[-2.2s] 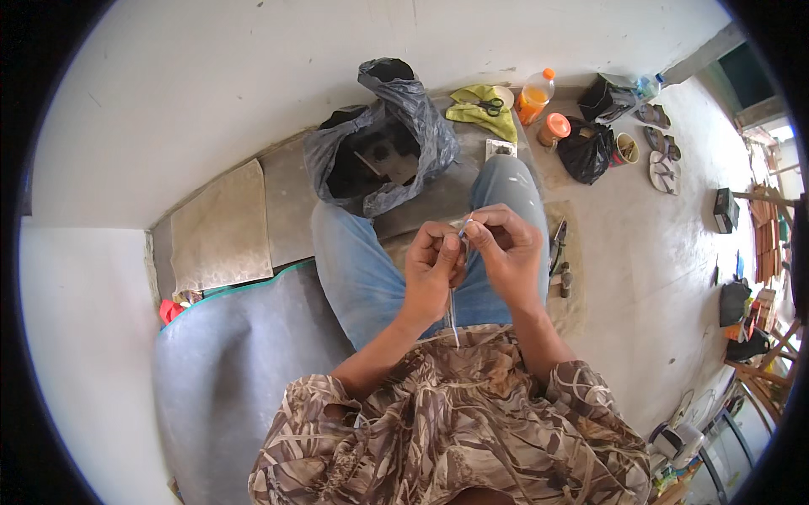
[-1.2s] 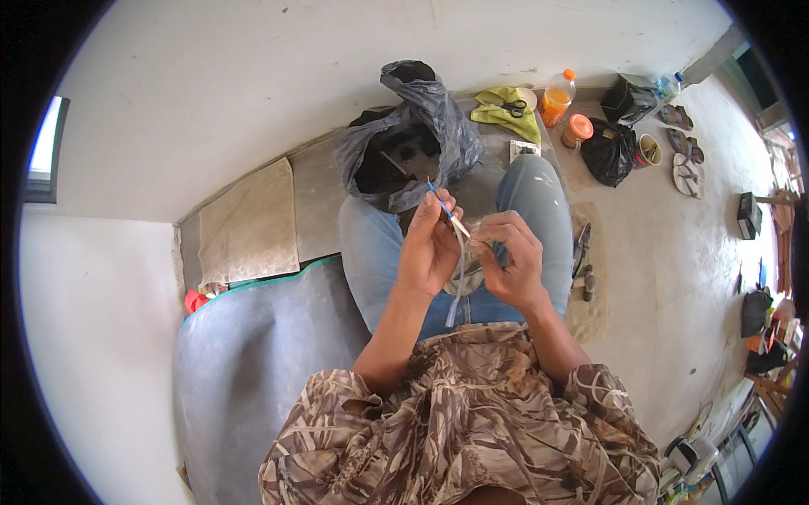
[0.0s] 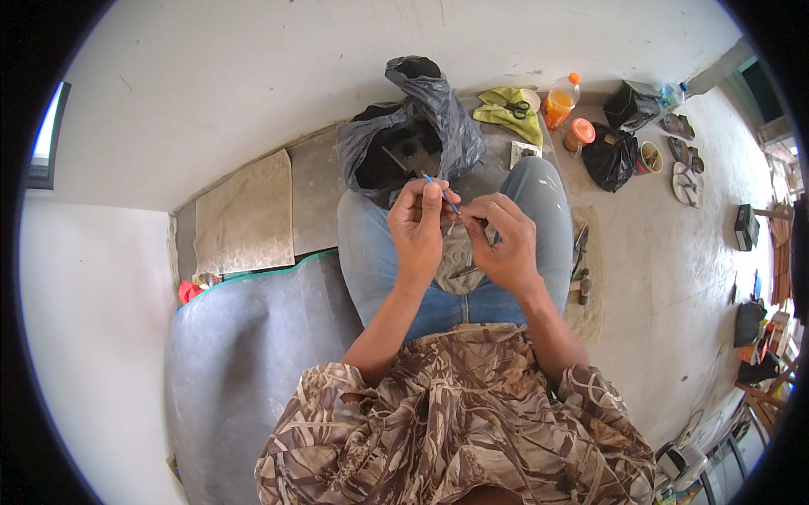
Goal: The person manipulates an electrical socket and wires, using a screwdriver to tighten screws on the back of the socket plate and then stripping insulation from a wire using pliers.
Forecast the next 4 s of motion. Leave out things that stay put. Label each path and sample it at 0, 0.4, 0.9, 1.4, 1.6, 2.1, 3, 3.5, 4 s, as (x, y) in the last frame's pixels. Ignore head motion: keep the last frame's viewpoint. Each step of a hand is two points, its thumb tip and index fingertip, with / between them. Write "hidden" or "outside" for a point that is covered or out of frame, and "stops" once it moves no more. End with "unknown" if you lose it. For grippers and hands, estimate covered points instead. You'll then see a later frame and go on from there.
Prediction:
blue wire: (460, 227) (460, 222) (467, 229) (463, 225) (456, 224) (458, 204) (425, 187) (450, 194) (435, 186)
white insulation strip: (453, 226) (486, 222) (475, 218) (465, 213) (469, 225) (478, 205) (476, 212) (469, 209) (467, 217)
left hand: (434, 186)/(444, 187) (420, 174)/(431, 176) (438, 180)/(448, 182) (427, 176)/(436, 176) (414, 173)/(423, 173) (444, 185)/(449, 182) (410, 173)/(415, 167) (449, 196)/(450, 188) (426, 179)/(431, 173)
right hand: (468, 222)/(468, 213) (473, 218)/(472, 211) (469, 218)/(470, 211) (470, 221)/(469, 213) (471, 226)/(473, 220) (466, 224)/(466, 227) (471, 220)/(471, 214) (470, 226)/(474, 227) (479, 228)/(483, 225)

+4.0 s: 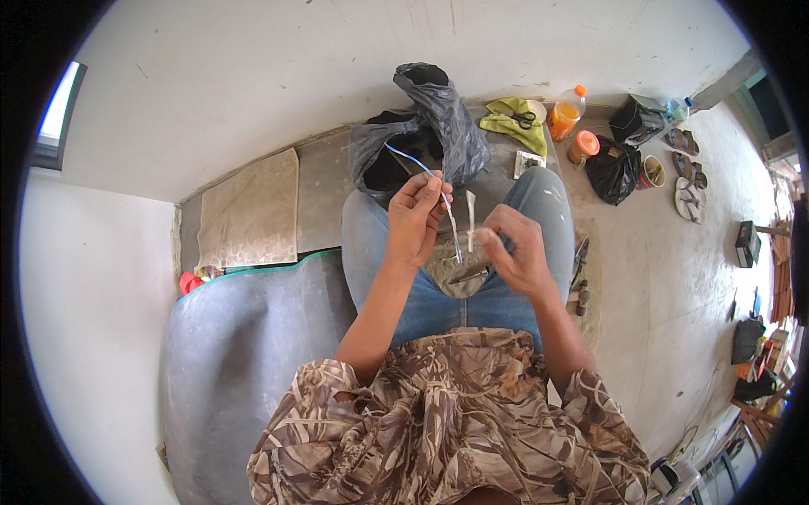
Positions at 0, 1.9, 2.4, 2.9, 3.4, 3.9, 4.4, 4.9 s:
blue wire: (441, 189) (400, 166) (406, 181) (441, 253) (456, 261) (450, 263) (446, 263) (454, 268)
left hand: (433, 182)/(438, 176) (390, 163)/(396, 157) (409, 177)/(409, 178) (463, 235)/(466, 237) (459, 223)/(467, 243) (458, 227)/(463, 241) (453, 226)/(458, 245) (459, 231)/(467, 248)
right hand: (483, 231)/(486, 229) (457, 229)/(463, 223) (454, 234)/(462, 246) (482, 211)/(485, 217) (479, 221)/(477, 216) (479, 218)/(477, 214) (506, 200)/(503, 187) (481, 216)/(476, 216)

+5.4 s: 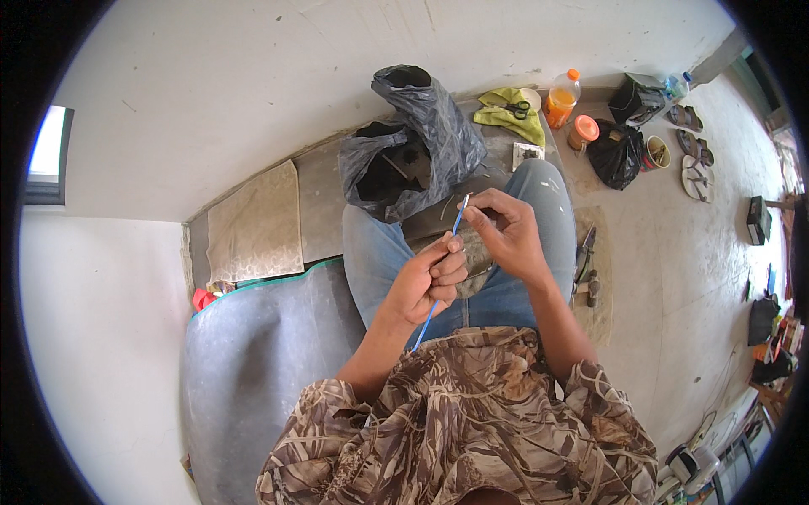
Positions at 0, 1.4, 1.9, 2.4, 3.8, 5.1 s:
blue wire: (442, 269) (445, 280) (455, 277) (459, 230) (480, 197) (480, 197)
left hand: (446, 235)/(452, 249) (451, 252)/(447, 261) (460, 233)/(472, 244) (479, 204)/(484, 213) (540, 230)/(538, 229) (468, 220)/(473, 217)
right hand: (471, 215)/(469, 209) (485, 197)/(479, 188) (481, 206)/(478, 205) (570, 160)/(563, 161) (559, 352)/(555, 346) (606, 288)/(608, 283)

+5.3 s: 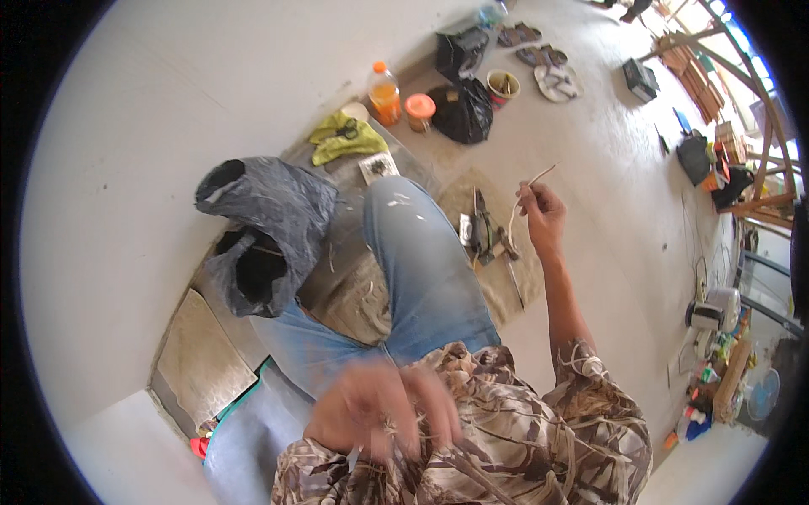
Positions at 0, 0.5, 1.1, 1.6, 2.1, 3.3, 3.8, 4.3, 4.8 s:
brown wire with white sheath: (516, 208) (394, 256) (351, 347) (287, 293) (296, 314) (318, 350) (322, 354) stops
left hand: (373, 420)/(408, 420) (405, 326)/(400, 300) (327, 310)/(353, 305) (264, 340)/(272, 312) (243, 345)/(252, 330) (281, 318)/(289, 304) (297, 319)/(305, 311) (298, 321)/(314, 320) (265, 309)/(290, 298)
right hand: (523, 192)/(519, 189) (391, 238)/(388, 235) (332, 283)/(310, 280) (359, 269)/(355, 264) (363, 308)/(362, 310) (293, 306)/(285, 300) (294, 310)/(291, 309) (293, 312)/(296, 316) (281, 289)/(285, 305)

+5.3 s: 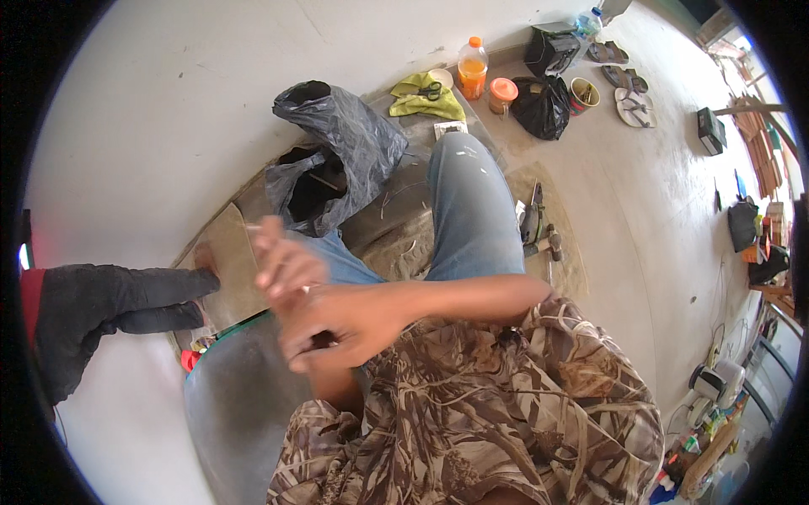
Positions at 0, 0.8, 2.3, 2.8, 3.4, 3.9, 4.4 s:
brown wire with white sheath: (291, 271) (371, 283) (361, 293) (366, 276) (319, 244) (356, 256) (375, 291)
left hand: (367, 237)/(398, 239) (346, 225)/(369, 236) (341, 230)/(360, 246) (340, 227)/(360, 222) (270, 220)/(271, 201) (374, 242)/(366, 229) (371, 235)/(383, 232)
right hand: (306, 369)/(310, 366) (362, 213)/(353, 218) (359, 217)/(355, 227) (376, 208)/(380, 201) (392, 258)/(391, 249) (396, 221)/(398, 227) (395, 219)/(391, 211)

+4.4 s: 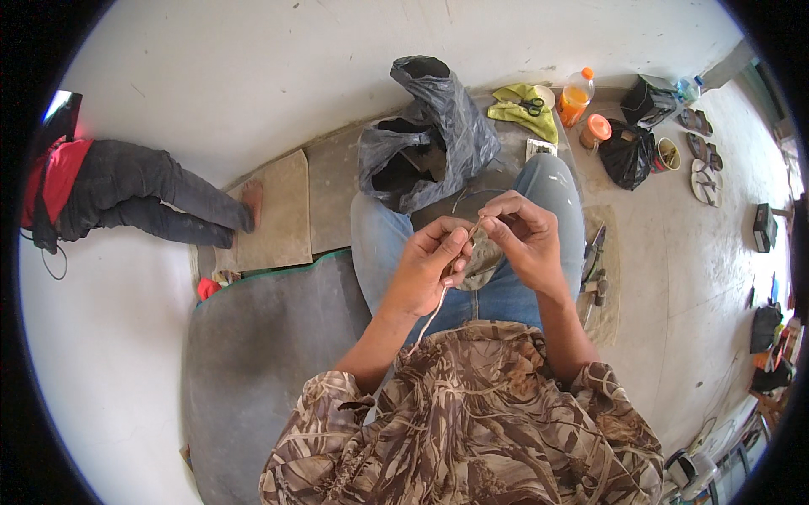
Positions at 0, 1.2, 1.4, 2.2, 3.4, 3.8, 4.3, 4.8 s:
left hand: (457, 231)/(468, 232) (441, 224)/(453, 213) (442, 228)/(451, 206) (452, 254)/(453, 249) (439, 234)/(441, 240) (428, 230)/(430, 236) (417, 233)/(421, 239) (418, 234)/(420, 241)
right hand: (486, 223)/(484, 214) (464, 215)/(464, 205) (467, 221)/(471, 215) (465, 263)/(469, 257) (452, 263)/(457, 256) (451, 264)/(453, 259) (448, 274)/(450, 268) (445, 281)/(455, 276)

